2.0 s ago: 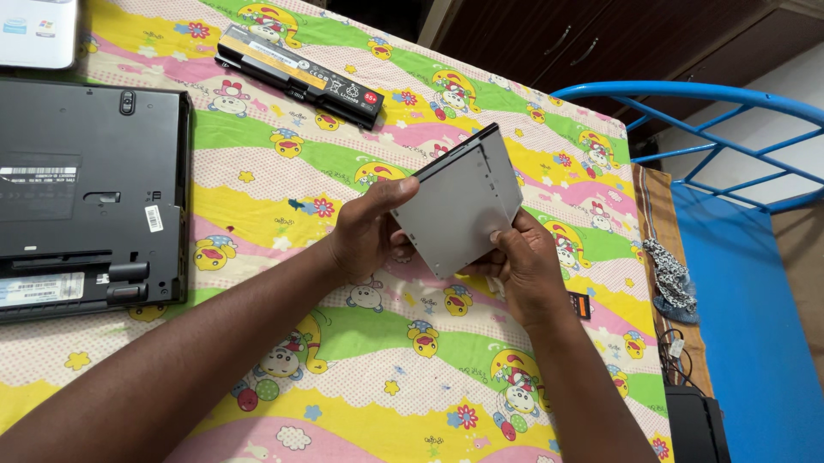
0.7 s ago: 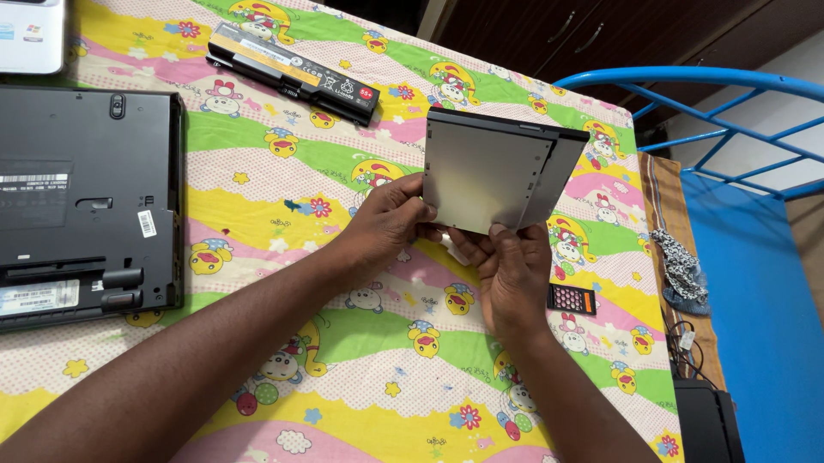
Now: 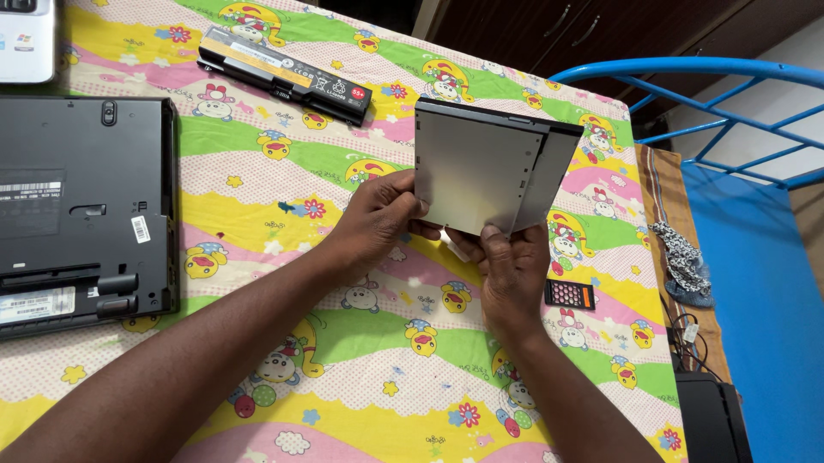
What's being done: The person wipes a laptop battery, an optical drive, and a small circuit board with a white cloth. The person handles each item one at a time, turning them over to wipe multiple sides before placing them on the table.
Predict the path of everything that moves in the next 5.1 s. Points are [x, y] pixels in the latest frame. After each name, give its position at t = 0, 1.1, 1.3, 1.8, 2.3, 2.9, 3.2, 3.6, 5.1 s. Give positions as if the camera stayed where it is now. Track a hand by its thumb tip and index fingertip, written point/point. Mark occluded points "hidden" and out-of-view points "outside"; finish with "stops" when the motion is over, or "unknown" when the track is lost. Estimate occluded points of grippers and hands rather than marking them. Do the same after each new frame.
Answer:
silver optical drive: [491, 167] [461, 174] [457, 180] [459, 176] [450, 175] [451, 173] [428, 162] [419, 152] [473, 187]
white cloth with yellow tag: [456, 244] [456, 244] [456, 244] [456, 244] [456, 244] [456, 244] [456, 244] [490, 215] [422, 263]
left hand: [423, 197]/[443, 203] [425, 221]/[429, 204] [422, 228]/[416, 216] [420, 224]/[420, 209] [390, 178]/[422, 185] [386, 174]/[405, 188] [372, 155]/[407, 168] [361, 141]/[401, 151] [424, 200]/[436, 206]
right hand: [489, 227]/[499, 209] [491, 226]/[493, 207] [489, 227]/[490, 206] [485, 227]/[486, 208] [484, 216]/[478, 189] [485, 219]/[486, 186] [514, 212]/[524, 185] [495, 226]/[503, 188] [417, 271]/[422, 234]

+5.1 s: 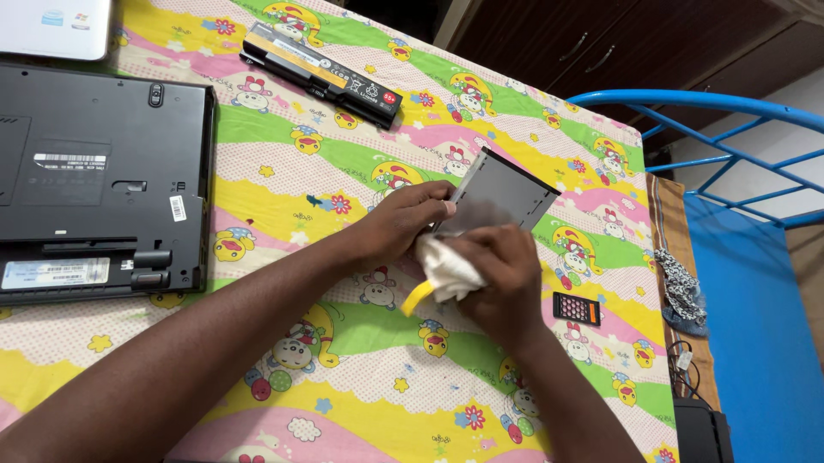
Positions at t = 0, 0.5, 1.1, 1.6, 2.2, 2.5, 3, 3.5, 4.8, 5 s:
silver optical drive: [500, 198] [482, 192] [495, 217] [478, 197] [470, 197] [472, 197] [482, 200] [483, 221] [407, 163] [411, 170]
white cloth with yellow tag: [448, 268] [499, 234] [564, 224] [584, 237] [492, 248] [515, 237] [485, 257] [570, 215] [549, 236] [543, 236]
left hand: [451, 207]/[461, 214] [455, 251]/[468, 209] [478, 252]/[486, 214] [463, 218]/[475, 198] [453, 236]/[468, 215] [456, 234]/[469, 218] [458, 234]/[456, 226] [473, 212]/[442, 182] [379, 130]/[349, 128] [380, 135]/[376, 131]
right hand: [439, 275]/[450, 239] [484, 239]/[500, 213] [544, 219]/[567, 201] [581, 229]/[620, 222] [484, 246]/[500, 225] [509, 228]/[523, 212] [481, 251]/[500, 231] [554, 230]/[570, 204] [568, 211]/[614, 179] [562, 215]/[591, 182]

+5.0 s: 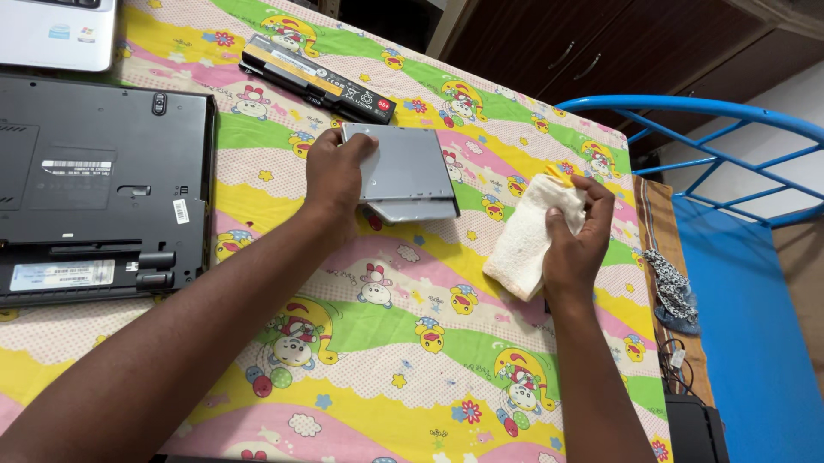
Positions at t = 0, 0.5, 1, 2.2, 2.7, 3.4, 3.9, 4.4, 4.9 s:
silver optical drive: [402, 172] [408, 161] [355, 106] [252, 105] [303, 146] stops
white cloth with yellow tag: [532, 235] [516, 295] [480, 306] [441, 283] [440, 287] [390, 240] [420, 263] [546, 232] [516, 236]
small black perforated card with orange label: [572, 306] [572, 306] [572, 306] [572, 306] [572, 306] [542, 260] [580, 200] [488, 203] [483, 221]
left hand: [372, 140]/[368, 137] [365, 126]/[372, 128] [305, 101]/[307, 90] [264, 145]/[247, 121] [316, 187]/[294, 116] [528, 269]/[533, 250] [572, 202]/[590, 170] [466, 232]/[495, 171] [486, 242]/[513, 191]
right hand: [550, 214]/[576, 182] [519, 261]/[490, 231] [472, 275]/[454, 248] [431, 252]/[410, 219] [429, 253]/[411, 217] [394, 238]/[390, 187] [442, 195]/[450, 171] [569, 219]/[556, 205] [505, 220]/[527, 198]

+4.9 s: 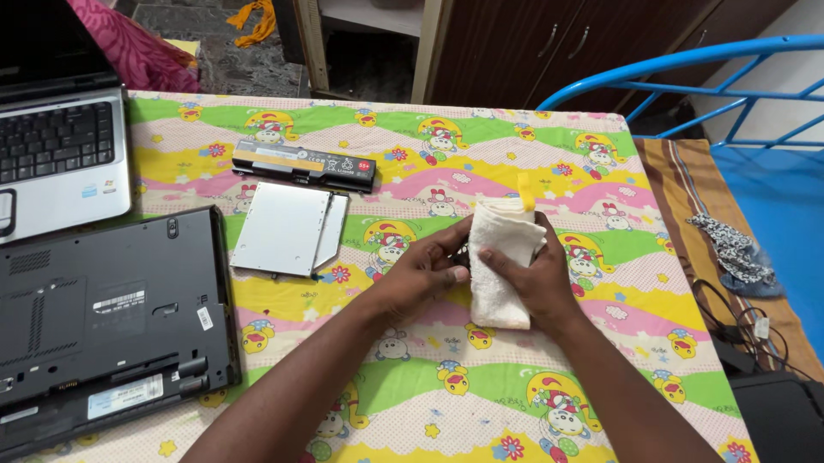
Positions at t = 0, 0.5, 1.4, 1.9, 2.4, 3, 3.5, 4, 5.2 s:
white cloth with yellow tag: [502, 262] [509, 254] [507, 256] [499, 264] [487, 266] [506, 248] [492, 259] [473, 235] [506, 239]
small black perforated card with orange label: [461, 258] [466, 257] [469, 255] [485, 242] [447, 247] [450, 248] [448, 282] [436, 268] [453, 244]
left hand: [468, 281]/[485, 218] [462, 287]/[477, 227] [469, 286]/[482, 233] [465, 259]/[472, 243] [464, 270]/[431, 196] [451, 264]/[462, 219] [476, 264]/[469, 267] [450, 233]/[457, 228] [451, 247]/[458, 209]
right hand: [484, 250]/[504, 220] [492, 245]/[507, 217] [487, 251]/[507, 226] [483, 254]/[496, 230] [475, 261]/[488, 231] [542, 212]/[505, 209] [523, 217]/[494, 206] [484, 254]/[509, 178] [489, 232]/[515, 215]

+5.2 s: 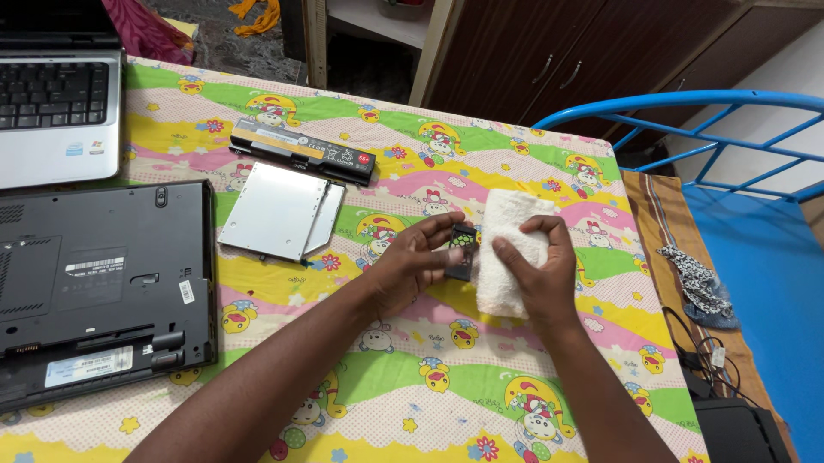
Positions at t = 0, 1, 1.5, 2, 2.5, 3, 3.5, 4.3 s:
white cloth with yellow tag: [511, 252] [494, 267] [514, 258] [500, 265] [497, 264] [506, 258] [501, 264] [504, 257]
small black perforated card with orange label: [461, 251] [467, 246] [482, 271] [469, 253] [468, 249] [478, 265] [475, 262] [484, 273]
left hand: [457, 254]/[465, 218] [478, 288]/[468, 209] [486, 311]/[496, 238] [479, 292]/[476, 219] [476, 286]/[474, 218] [481, 306]/[490, 235] [478, 302]/[480, 226] [482, 308]/[488, 237]
right hand: [496, 244]/[522, 231] [481, 264]/[502, 241] [506, 247]/[526, 236] [491, 257]/[505, 242] [490, 256]/[506, 240] [501, 246]/[514, 237] [490, 253]/[505, 239] [494, 246]/[512, 235]

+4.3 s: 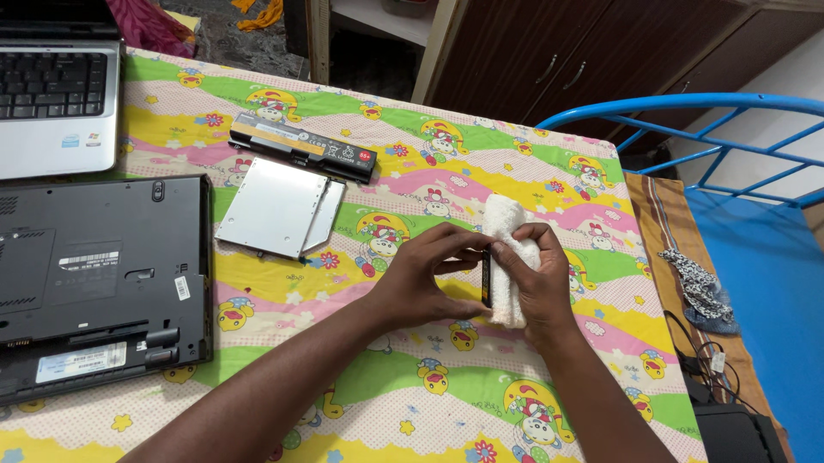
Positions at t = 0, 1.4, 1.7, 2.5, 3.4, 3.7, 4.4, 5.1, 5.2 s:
small black perforated card with orange label: [487, 277] [483, 268] [477, 267] hidden [470, 250] [471, 253] [480, 267] [476, 262] [477, 261]
left hand: [484, 312]/[492, 240] [480, 304]/[481, 237] [466, 287]/[480, 244] [473, 278]/[473, 232] [480, 277]/[465, 226] [482, 282]/[469, 221] [490, 303]/[477, 237] stops
right hand: [497, 249]/[516, 238] [490, 254]/[513, 241] [489, 257]/[542, 218] [491, 274]/[526, 232] [493, 263]/[520, 230] stops

